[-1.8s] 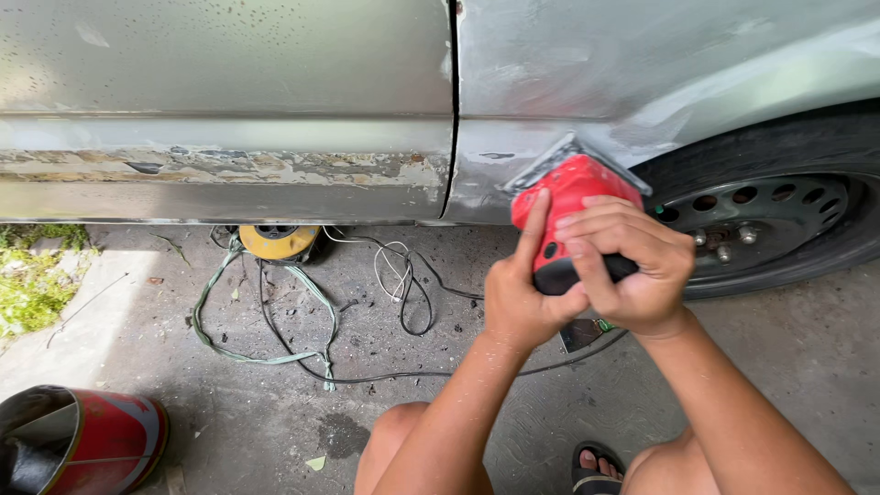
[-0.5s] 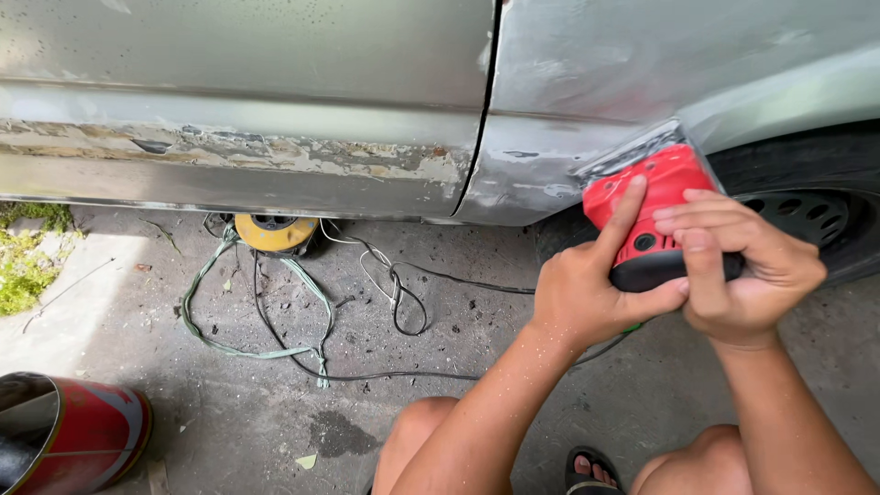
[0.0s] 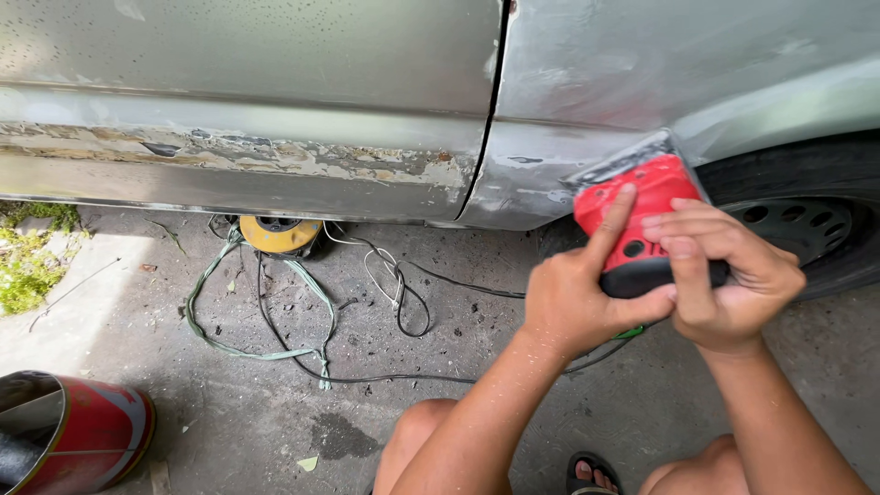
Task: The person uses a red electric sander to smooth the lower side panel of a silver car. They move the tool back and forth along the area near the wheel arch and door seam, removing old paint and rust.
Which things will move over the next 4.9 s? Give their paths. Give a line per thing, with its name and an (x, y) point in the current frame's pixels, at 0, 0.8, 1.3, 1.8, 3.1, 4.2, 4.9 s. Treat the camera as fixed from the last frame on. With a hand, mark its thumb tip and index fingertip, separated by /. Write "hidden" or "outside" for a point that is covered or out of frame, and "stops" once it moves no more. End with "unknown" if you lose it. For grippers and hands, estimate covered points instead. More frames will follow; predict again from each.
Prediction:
red electric sander: (643, 206) (674, 210) (577, 201) (680, 212) (695, 210) (671, 208) (664, 217)
left hand: (675, 305)/(626, 196) (709, 311)/(663, 199) (602, 293)/(560, 194) (712, 313)/(662, 207) (732, 315)/(678, 206) (707, 312)/(654, 204) (692, 314)/(645, 212)
right hand: (683, 237)/(669, 259) (733, 247)/(712, 266) (615, 237)/(598, 249) (735, 252)/(715, 269) (754, 251)/(734, 271) (731, 246)/(705, 264) (711, 253)/(694, 273)

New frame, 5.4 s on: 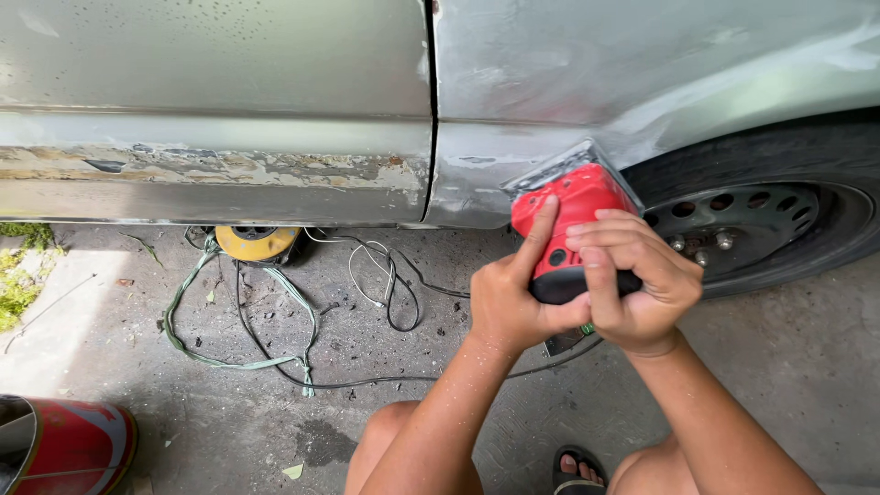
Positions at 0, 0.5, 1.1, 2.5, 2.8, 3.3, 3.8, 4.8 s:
red electric sander: (572, 213) (574, 215) (609, 216) (510, 210) (537, 216) (533, 211) (551, 213) (556, 219)
left hand: (600, 313)/(555, 211) (607, 308)/(556, 211) (646, 313)/(595, 212) (515, 298)/(473, 216) (539, 295)/(502, 221) (557, 299)/(504, 211) (578, 302)/(524, 215) (576, 302)/(526, 219)
right hand: (581, 255)/(585, 269) (603, 249)/(593, 270) (649, 254)/(639, 278) (496, 256)/(497, 274) (522, 262)/(525, 281) (540, 252)/(534, 273) (556, 251)/(552, 275) (557, 256)/(553, 279)

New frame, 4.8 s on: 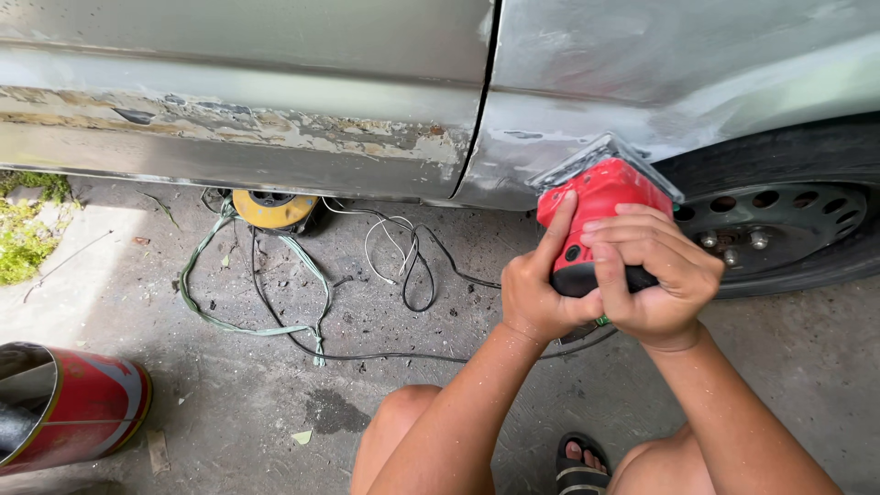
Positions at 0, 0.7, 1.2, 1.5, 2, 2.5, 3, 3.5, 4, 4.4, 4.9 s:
red electric sander: (605, 206) (583, 207) (586, 206) (586, 206) (564, 199) (616, 205) (620, 205) (577, 195) (596, 197) (606, 204) (583, 199)
left hand: (615, 294)/(567, 205) (584, 295)/(540, 213) (583, 296)/(542, 213) (580, 298)/(543, 214) (549, 273)/(518, 209) (606, 296)/(566, 218) (618, 300)/(574, 215) (567, 281)/(526, 204) (588, 293)/(545, 207) (584, 274)/(556, 208) (572, 274)/(538, 206)
right hand: (607, 245)/(598, 268) (557, 247)/(567, 274) (558, 243)/(566, 271) (560, 245)/(566, 272) (531, 241)/(542, 269) (588, 242)/(598, 274) (593, 245)/(604, 277) (548, 236)/(556, 268) (571, 236)/(577, 265) (582, 244)/(589, 273) (552, 242)/(556, 268)

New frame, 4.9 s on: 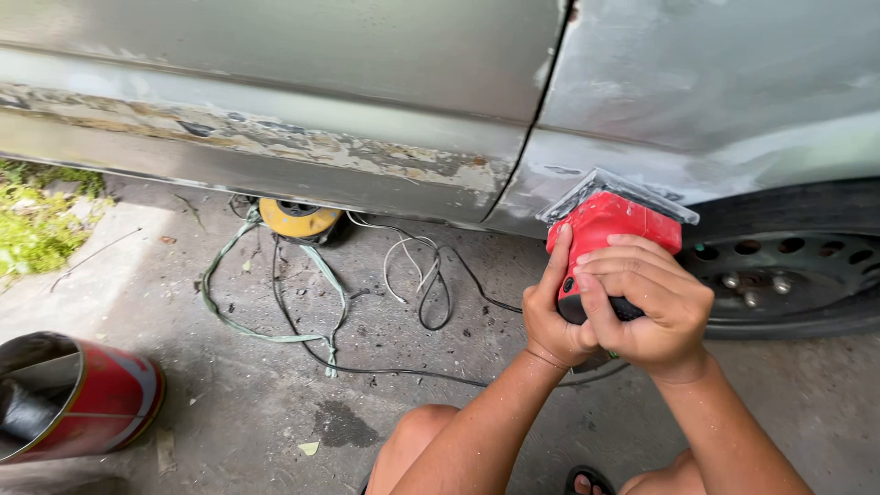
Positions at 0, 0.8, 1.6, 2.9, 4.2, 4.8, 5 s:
red electric sander: (615, 235) (560, 223) (540, 223) (537, 217) (559, 222) (562, 224) (571, 224)
left hand: (598, 307)/(565, 237) (543, 331)/(523, 228) (542, 315)/(522, 221) (541, 307)/(516, 220) (551, 318)/(525, 224) (567, 324)/(528, 237) (569, 334)/(534, 242)
right hand: (585, 276)/(587, 301) (525, 257)/(533, 294) (521, 252)/(529, 298) (515, 248)/(520, 286) (533, 261)/(538, 288) (529, 268)/(540, 295) (542, 273)/(548, 297)

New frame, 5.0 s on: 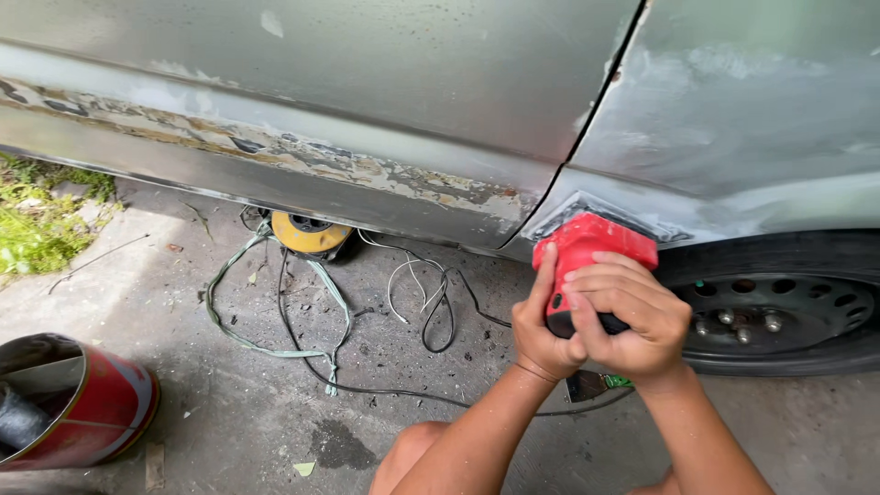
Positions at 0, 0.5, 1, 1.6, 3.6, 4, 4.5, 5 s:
red electric sander: (594, 253) (611, 252) (599, 270) (576, 255) (583, 285) (585, 283) (533, 285) (517, 273)
left hand: (588, 356)/(552, 269) (602, 340)/(568, 256) (569, 334)/(549, 282) (525, 300)/(527, 285) (545, 318)/(554, 306) (542, 318)/(533, 310) (510, 323)/(498, 300) (480, 312)/(478, 288)
right hand: (572, 296)/(575, 319) (617, 285)/(609, 302) (586, 296)/(589, 321) (565, 284)/(569, 316) (583, 316)/(591, 341) (558, 320)/(560, 335) (514, 333)/(522, 330) (490, 326)/(494, 324)

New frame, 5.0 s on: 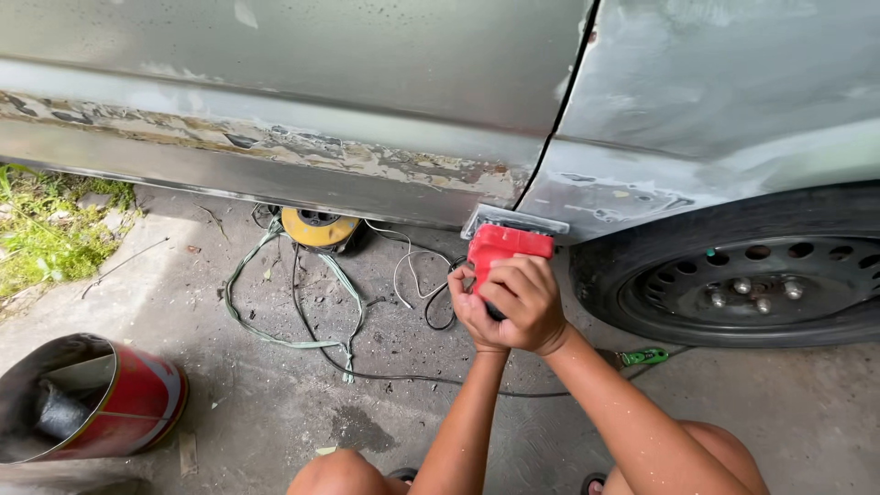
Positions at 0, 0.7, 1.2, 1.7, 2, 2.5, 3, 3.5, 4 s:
red electric sander: (509, 250) (536, 258) (535, 258) (545, 255) (541, 258) (538, 259) (531, 260) (580, 221) (555, 234)
left hand: (476, 292)/(474, 269) (505, 292)/(507, 279) (509, 293)/(509, 280) (519, 291)/(514, 280) (518, 296)/(511, 284) (520, 292)/(508, 278) (508, 288)/(504, 274) (552, 270)/(549, 249) (522, 274)/(529, 263)
right hand: (481, 304)/(485, 302) (516, 297)/(524, 308) (519, 296)/(527, 309) (526, 294)/(533, 309) (526, 298)/(533, 312) (523, 299)/(528, 314) (510, 299)/(516, 310) (591, 251)/(597, 259) (526, 283)/(530, 280)

